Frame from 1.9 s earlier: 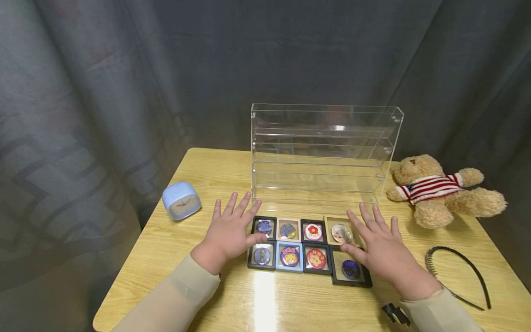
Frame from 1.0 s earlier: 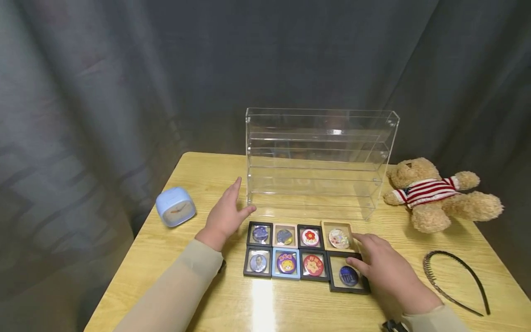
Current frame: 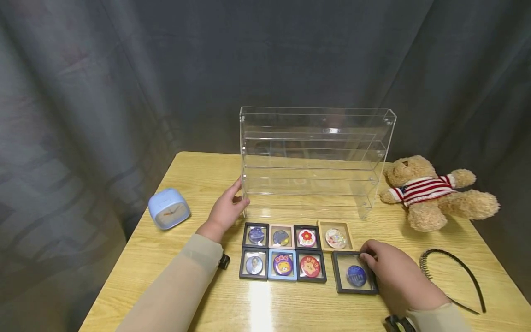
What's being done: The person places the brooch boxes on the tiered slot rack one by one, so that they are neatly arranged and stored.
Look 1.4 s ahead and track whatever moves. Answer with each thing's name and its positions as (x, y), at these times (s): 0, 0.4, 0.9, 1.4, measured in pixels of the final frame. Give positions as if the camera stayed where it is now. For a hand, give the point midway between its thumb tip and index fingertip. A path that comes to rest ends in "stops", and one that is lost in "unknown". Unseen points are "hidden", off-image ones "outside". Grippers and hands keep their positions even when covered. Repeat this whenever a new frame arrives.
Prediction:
large black box with dark blue brooch: (355, 274) (362, 252) (366, 204) (374, 151)
right hand: (366, 259) (375, 238) (384, 190) (398, 141)

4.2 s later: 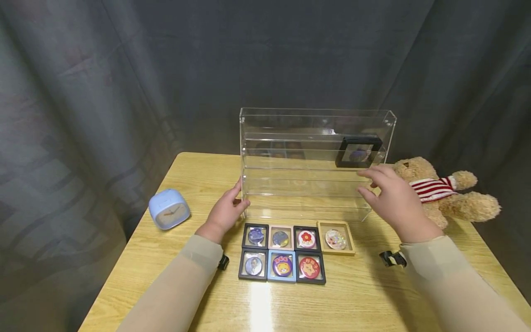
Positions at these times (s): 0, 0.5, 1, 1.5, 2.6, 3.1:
yellow box with white brooch: (335, 238) (335, 238) (335, 238) (338, 238) (338, 183) (334, 145)

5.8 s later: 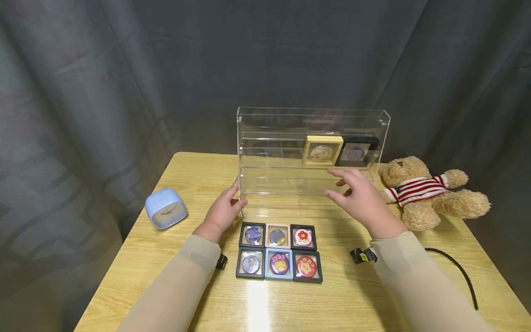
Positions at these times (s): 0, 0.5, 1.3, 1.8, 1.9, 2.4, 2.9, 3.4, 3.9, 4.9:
black box with red flower brooch: (303, 237) (303, 237) (304, 236) (306, 236) (307, 232) (325, 203) (351, 172) (358, 174) (358, 174) (351, 183)
right hand: (330, 181) (312, 232) (312, 240) (315, 231) (316, 228) (337, 198) (367, 167) (374, 167) (372, 166) (369, 173)

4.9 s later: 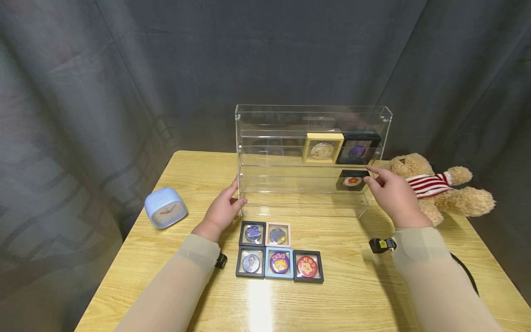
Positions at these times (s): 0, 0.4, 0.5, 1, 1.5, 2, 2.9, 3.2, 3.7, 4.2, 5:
black box with red and gold brooch: (308, 267) (308, 267) (308, 267) (308, 267) (309, 260) (312, 239) (334, 166) (334, 163) (333, 173) (331, 178) (330, 181)
right hand: (371, 171) (348, 201) (338, 215) (319, 261) (318, 265) (323, 238) (350, 162) (349, 158) (347, 167) (345, 172) (343, 174)

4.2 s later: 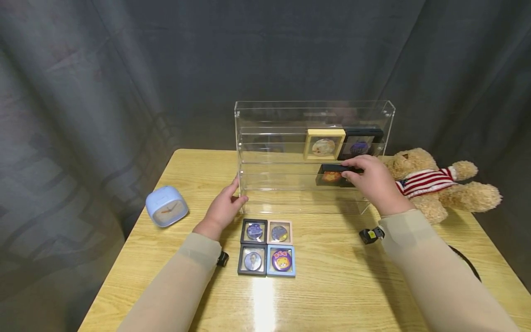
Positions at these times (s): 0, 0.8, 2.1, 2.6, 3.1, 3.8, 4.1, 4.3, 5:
pink box with blue and yellow brooch: (280, 232) (280, 232) (280, 232) (282, 235) (294, 205) (308, 164) (307, 169) (305, 173) (304, 179)
right hand: (347, 169) (345, 171) (291, 237) (293, 234) (307, 203) (322, 160) (320, 164) (319, 167) (318, 172)

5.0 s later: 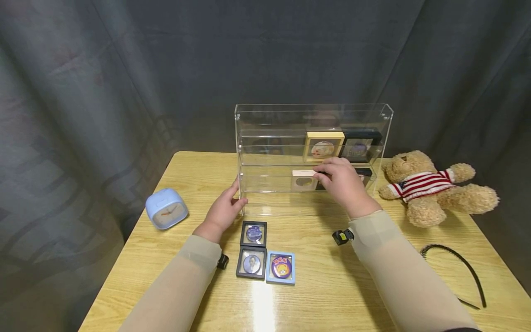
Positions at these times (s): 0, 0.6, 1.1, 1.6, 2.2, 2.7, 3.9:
light blue box with purple brooch: (280, 267) (280, 267) (280, 267) (281, 268) (292, 252) (313, 220) (351, 198)
right hand: (318, 174) (305, 197) (286, 251) (289, 273) (299, 251) (322, 216) (363, 194)

